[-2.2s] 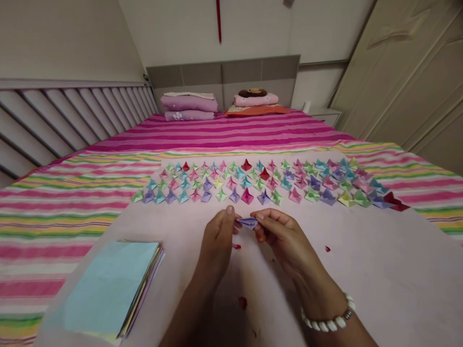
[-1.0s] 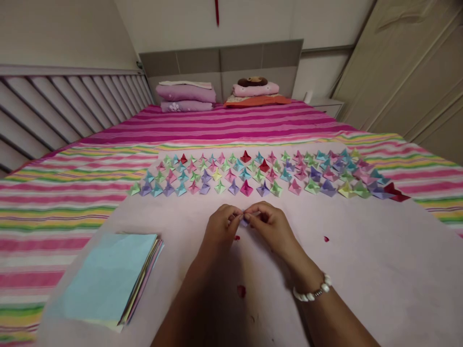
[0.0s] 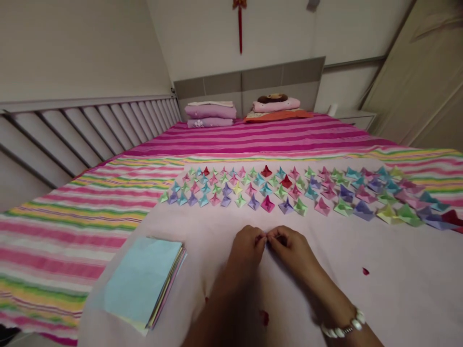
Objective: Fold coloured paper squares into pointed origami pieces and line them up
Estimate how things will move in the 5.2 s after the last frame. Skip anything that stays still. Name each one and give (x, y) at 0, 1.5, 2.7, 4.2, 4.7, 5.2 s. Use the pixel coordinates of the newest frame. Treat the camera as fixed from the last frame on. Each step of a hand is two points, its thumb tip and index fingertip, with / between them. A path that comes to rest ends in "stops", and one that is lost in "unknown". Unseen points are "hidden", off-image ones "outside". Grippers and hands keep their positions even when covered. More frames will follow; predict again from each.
purple origami piece: hidden (266, 238) (265, 239) (266, 240) (262, 232) (196, 206)
left hand: (263, 240)/(268, 244) (256, 235)/(260, 235) (262, 240)/(269, 237) (257, 241)/(261, 238) (254, 240)/(260, 240) (193, 208)/(195, 208)
right hand: (270, 238)/(268, 242) (279, 238)/(272, 236) (275, 239)/(269, 238) (279, 241)/(271, 239) (281, 240)/(271, 233) (279, 235)/(273, 231)

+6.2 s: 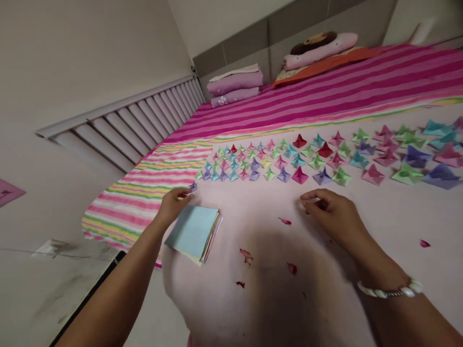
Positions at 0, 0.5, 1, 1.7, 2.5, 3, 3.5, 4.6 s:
light blue paper sheet: (192, 230) (192, 230) (194, 228) (188, 225) (290, 187) (292, 193) (293, 188) (301, 185)
left hand: (194, 194)/(193, 192) (208, 252)/(199, 227) (203, 250)/(197, 228) (195, 239)/(195, 227) (278, 183)/(280, 181) (286, 181)/(287, 182) (283, 186)/(267, 173) (289, 189)/(286, 181)
right hand: (305, 202)/(301, 200) (301, 204)/(298, 202) (301, 204)/(298, 202) (300, 204)/(297, 203) (309, 184)/(294, 195) (294, 197)/(293, 198) (303, 192)/(303, 192) (296, 194)/(292, 200)

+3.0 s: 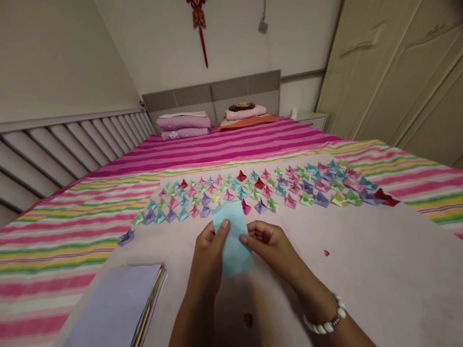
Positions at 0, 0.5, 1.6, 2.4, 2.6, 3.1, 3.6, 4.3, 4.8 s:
light blue paper sheet: (233, 238) (236, 230) (241, 227) (240, 223) (233, 225) (221, 222) (226, 220) (221, 220) (231, 225)
left hand: (231, 221)/(233, 221) (230, 225)/(217, 211) (235, 229)/(233, 219) (235, 227)/(239, 229) (226, 224)/(229, 226) (228, 223)/(228, 231) (238, 227)/(241, 235) (230, 224)/(231, 230) (238, 230)/(241, 235)
right hand: (239, 238)/(240, 237) (246, 231)/(247, 230) (240, 234)/(239, 239) (247, 226)/(246, 230) (253, 223)/(253, 222) (240, 250)/(251, 198) (248, 237)/(244, 230) (246, 236)/(244, 234) (249, 231)/(252, 211)

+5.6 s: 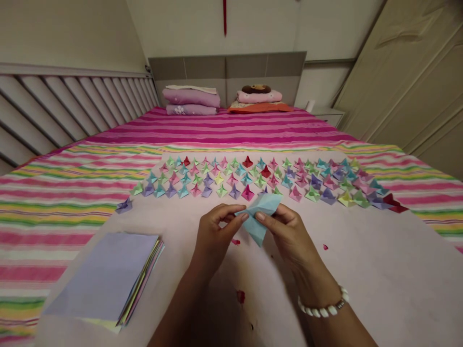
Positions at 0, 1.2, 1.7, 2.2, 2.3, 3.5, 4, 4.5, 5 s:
light blue paper sheet: (258, 216) (254, 222) (252, 216) (253, 220) (253, 222) (255, 220) (252, 219) (247, 228) (250, 217)
left hand: (247, 215)/(247, 207) (247, 213)/(244, 221) (244, 214)/(243, 222) (246, 216)/(244, 226) (246, 217)/(245, 227) (251, 217)/(248, 223) (262, 227)/(248, 202) (241, 222)/(247, 208) (239, 205)/(247, 210)
right hand: (255, 213)/(256, 208) (252, 219)/(252, 212) (254, 216)/(255, 207) (262, 205)/(257, 214) (260, 208)/(256, 214) (250, 221)/(251, 216) (254, 219)/(248, 218) (256, 220)/(250, 213) (268, 204)/(258, 198)

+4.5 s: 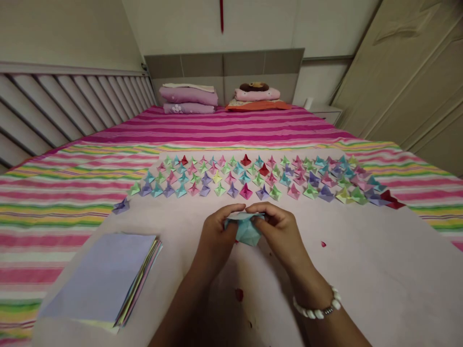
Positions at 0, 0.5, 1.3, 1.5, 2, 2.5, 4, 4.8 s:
light blue paper sheet: (245, 227) (248, 216) (245, 214) (243, 211) (247, 204) stops
left hand: (239, 221)/(245, 207) (236, 203)/(244, 208) (244, 211)/(239, 211) (244, 211)/(239, 206) (247, 214)/(230, 189) (244, 217)/(242, 201) (247, 218)/(242, 203) (244, 214)/(246, 214)
right hand: (253, 219)/(247, 211) (266, 202)/(256, 197) (256, 209)/(254, 197) (248, 216)/(247, 212) (250, 213)/(252, 216) (249, 215)/(252, 212) (253, 209)/(254, 212) (266, 204)/(257, 211)

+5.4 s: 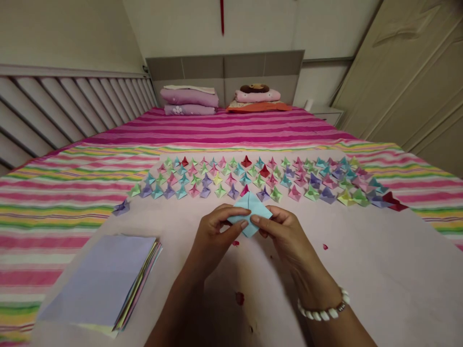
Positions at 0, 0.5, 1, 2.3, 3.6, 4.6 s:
light blue paper sheet: (250, 212) (251, 215) (249, 220) (237, 210) (253, 227) (252, 210)
left hand: (248, 222)/(250, 214) (248, 222)/(247, 213) (246, 221)/(246, 218) (243, 211)/(242, 218) (246, 222)/(247, 229) (247, 209)/(248, 212)

